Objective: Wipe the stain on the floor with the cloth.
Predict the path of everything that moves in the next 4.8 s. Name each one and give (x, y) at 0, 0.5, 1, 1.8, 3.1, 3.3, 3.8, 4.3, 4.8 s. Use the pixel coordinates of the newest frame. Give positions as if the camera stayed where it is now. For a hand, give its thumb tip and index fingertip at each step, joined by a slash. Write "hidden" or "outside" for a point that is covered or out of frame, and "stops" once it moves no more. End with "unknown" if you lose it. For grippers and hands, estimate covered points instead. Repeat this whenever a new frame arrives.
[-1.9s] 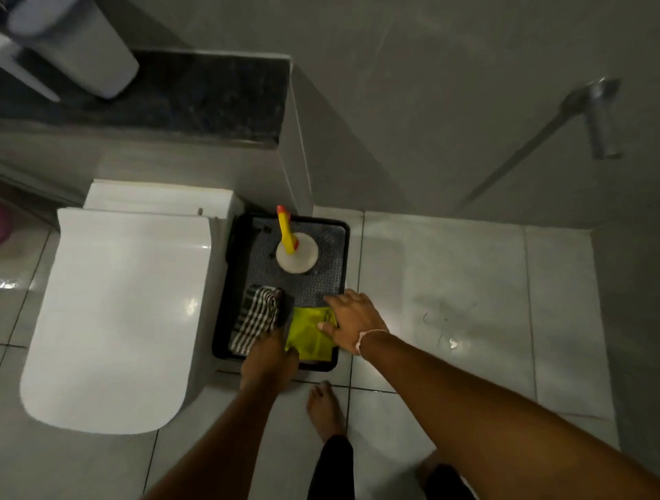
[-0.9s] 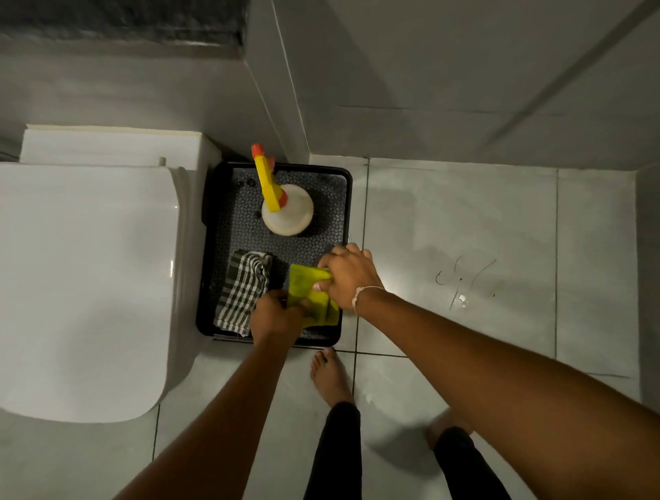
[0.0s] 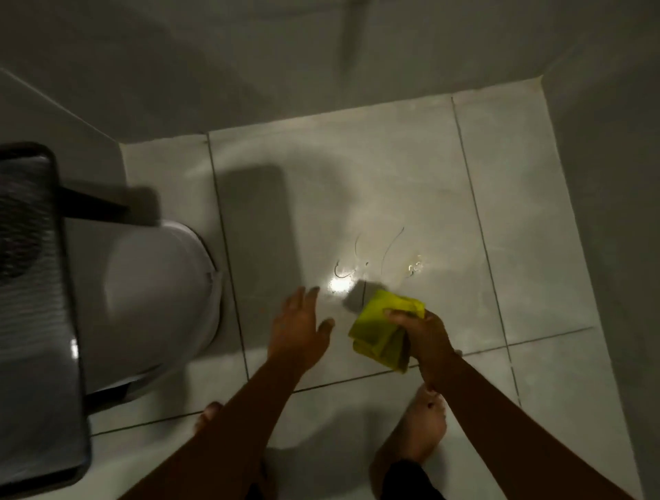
yellow cloth: (386, 328) (377, 247) (376, 252) (425, 229) (416, 287) (384, 306) (398, 293) (363, 272) (354, 282)
left hand: (331, 318)/(314, 287) (301, 271)/(281, 244) stops
right hand: (387, 315)/(388, 309) (377, 261)/(371, 237) (377, 271)/(366, 245) (406, 242)/(419, 217) (413, 309)/(399, 273) (383, 331)/(365, 296) (389, 316)/(385, 277) (352, 294)/(347, 263) (360, 301)/(336, 280)

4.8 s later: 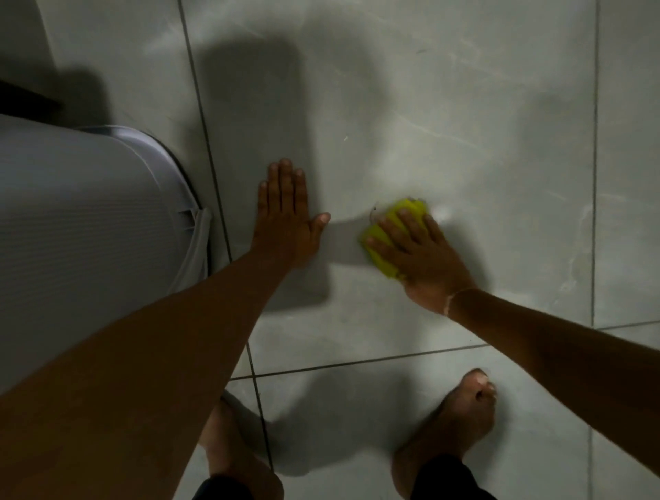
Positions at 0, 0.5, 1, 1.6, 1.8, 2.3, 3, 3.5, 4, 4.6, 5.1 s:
yellow cloth: (397, 236) (423, 203) (380, 225) (397, 198) (422, 237) (425, 198) (422, 276) (408, 281) (436, 263) (557, 155) (432, 162)
right hand: (403, 263)/(372, 231) (396, 232)/(406, 183) (373, 253)/(356, 214) (372, 229)/(367, 187) (410, 264)/(398, 218) (395, 230)/(399, 183) (406, 306)/(402, 255) (393, 317)/(379, 266) (429, 297)/(408, 251) (523, 153)/(553, 126) (416, 194)/(405, 151)

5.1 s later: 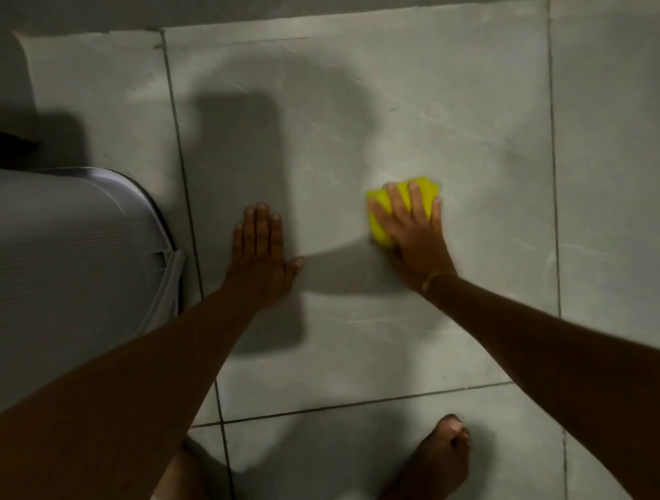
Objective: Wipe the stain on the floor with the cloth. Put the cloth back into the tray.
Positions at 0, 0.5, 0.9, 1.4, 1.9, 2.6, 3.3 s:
yellow cloth: (403, 209) (383, 250) (402, 252) (423, 229) (427, 208) (383, 327) outside
left hand: (300, 259)/(273, 219) (300, 258)/(271, 219) (299, 257)/(271, 215) (302, 259)/(273, 215) (301, 258)/(274, 216) (336, 313)/(343, 312) outside
right hand: (389, 239)/(378, 197) (376, 273)/(360, 237) (402, 274)/(380, 243) (398, 252)/(401, 211) (395, 227)/(412, 186) (392, 313)/(381, 285) outside

